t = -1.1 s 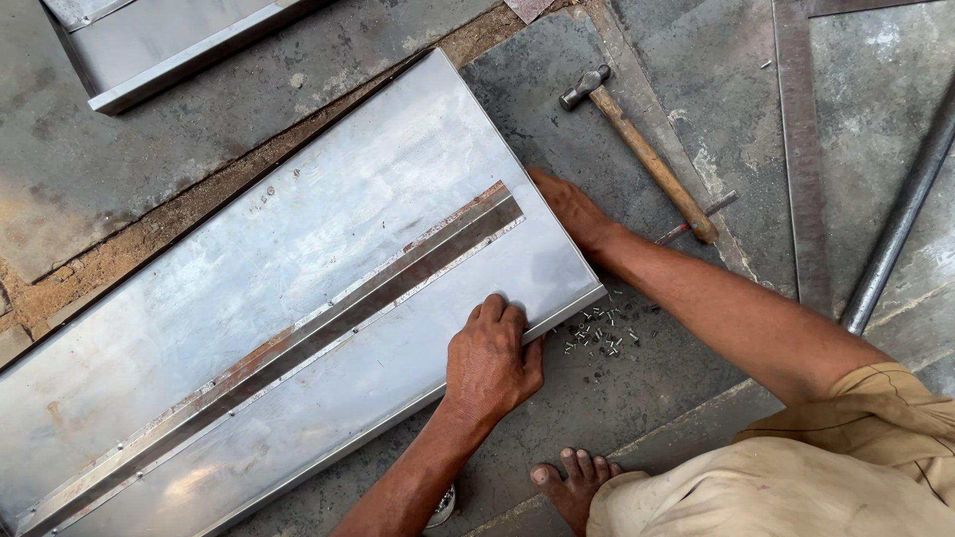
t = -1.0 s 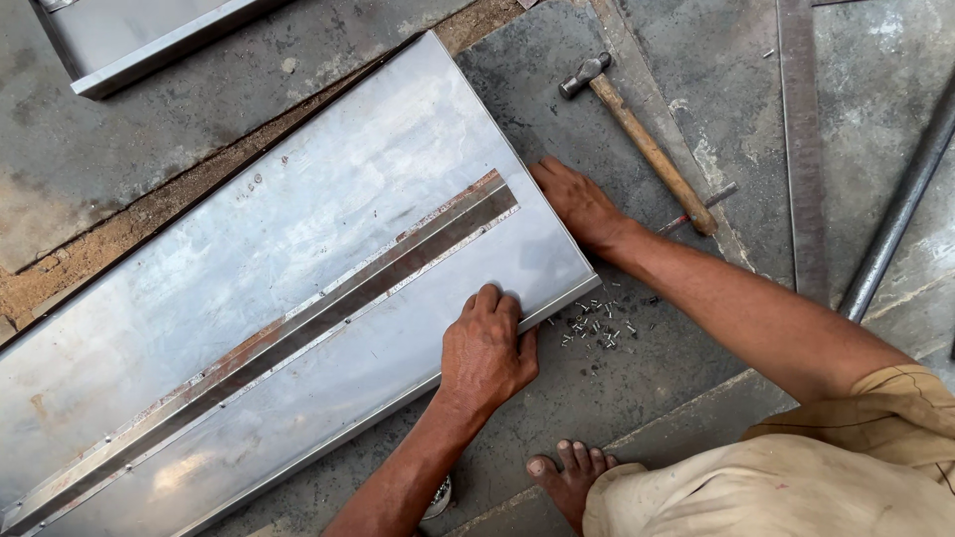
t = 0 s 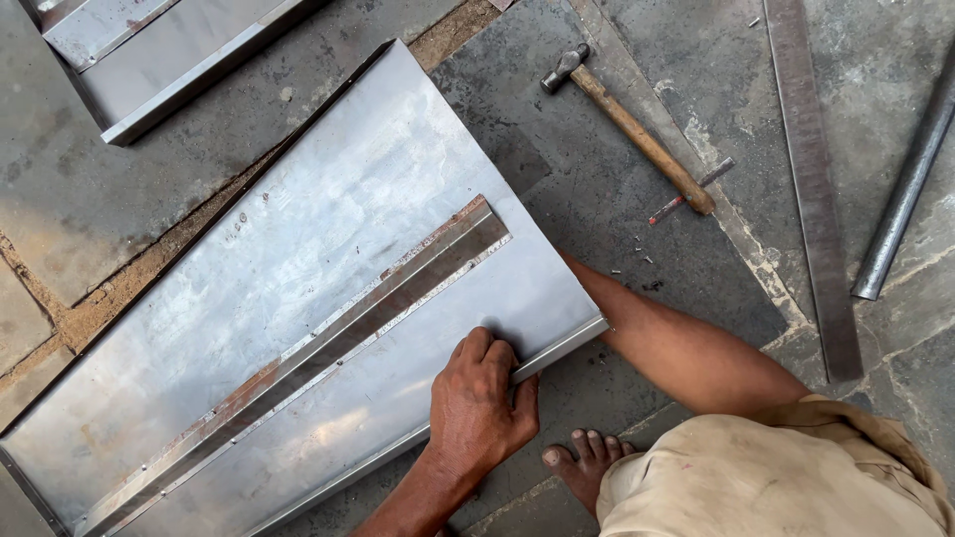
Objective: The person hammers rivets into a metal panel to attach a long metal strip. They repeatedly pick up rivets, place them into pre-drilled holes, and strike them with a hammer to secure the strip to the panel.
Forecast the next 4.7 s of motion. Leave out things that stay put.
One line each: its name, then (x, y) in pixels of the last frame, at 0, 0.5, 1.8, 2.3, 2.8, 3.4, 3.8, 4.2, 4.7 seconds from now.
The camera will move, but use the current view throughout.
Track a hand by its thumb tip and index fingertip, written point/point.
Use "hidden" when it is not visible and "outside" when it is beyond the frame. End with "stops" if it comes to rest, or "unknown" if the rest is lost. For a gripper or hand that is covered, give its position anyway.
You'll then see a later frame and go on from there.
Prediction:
steel panel with riveted strip: (306, 313) (305, 332) (310, 341) (307, 340) (297, 342) stops
ball-peen hammer with wooden handle: (630, 128) (630, 128) (630, 128) (630, 128) (660, 83) (625, 109) (541, 201) (568, 215) (534, 217)
left hand: (527, 384)/(508, 374) (532, 404)/(511, 390) (538, 416)/(519, 399) (538, 393)/(520, 373) (537, 305)/(508, 300) (431, 210)/(436, 209) (410, 183)/(408, 176) stops
right hand: (484, 272)/(475, 256) (484, 251)/(477, 238) (493, 249)/(487, 242) (507, 204)/(502, 201) (639, 144)/(663, 106) (632, 137)/(656, 121) (571, 236)/(579, 213) (577, 244)/(587, 234) (559, 245)/(577, 235)

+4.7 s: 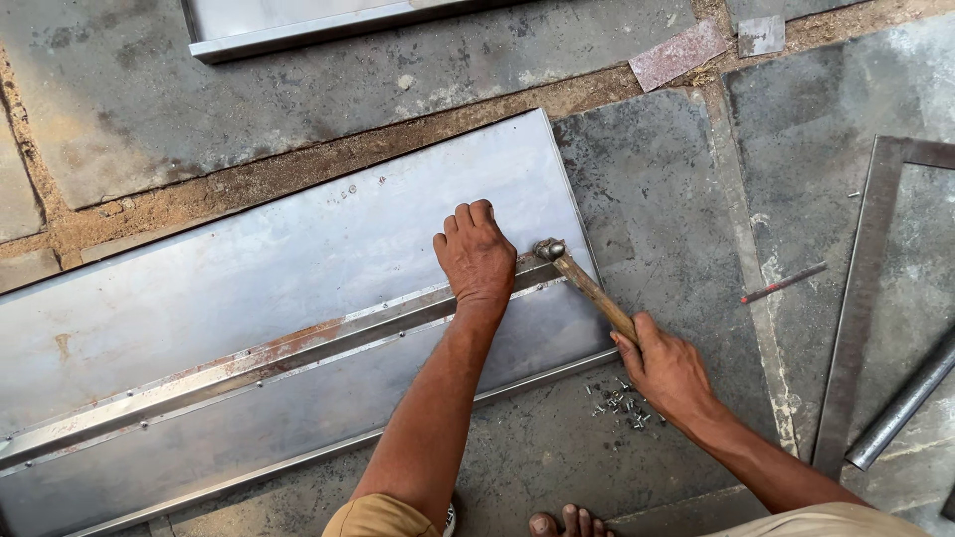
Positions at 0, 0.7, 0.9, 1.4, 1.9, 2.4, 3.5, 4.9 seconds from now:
ball-peen hammer with wooden handle: (597, 300) (882, 376) (604, 294) (607, 293) (623, 282) (632, 275) (592, 305) (685, 243)
left hand: (484, 220)/(486, 212) (484, 226)/(484, 214) (484, 224)/(484, 212) (484, 228)/(486, 215) (484, 230)/(485, 213) (484, 230)/(485, 216) (484, 221)/(484, 213) (500, 316)/(465, 277)
right hand: (615, 337)/(633, 334) (707, 358)/(701, 353) (623, 334)/(638, 342) (629, 344)/(646, 350) (640, 347)/(652, 354) (650, 347)/(662, 349) (621, 359)/(641, 364) (652, 268)/(661, 265)

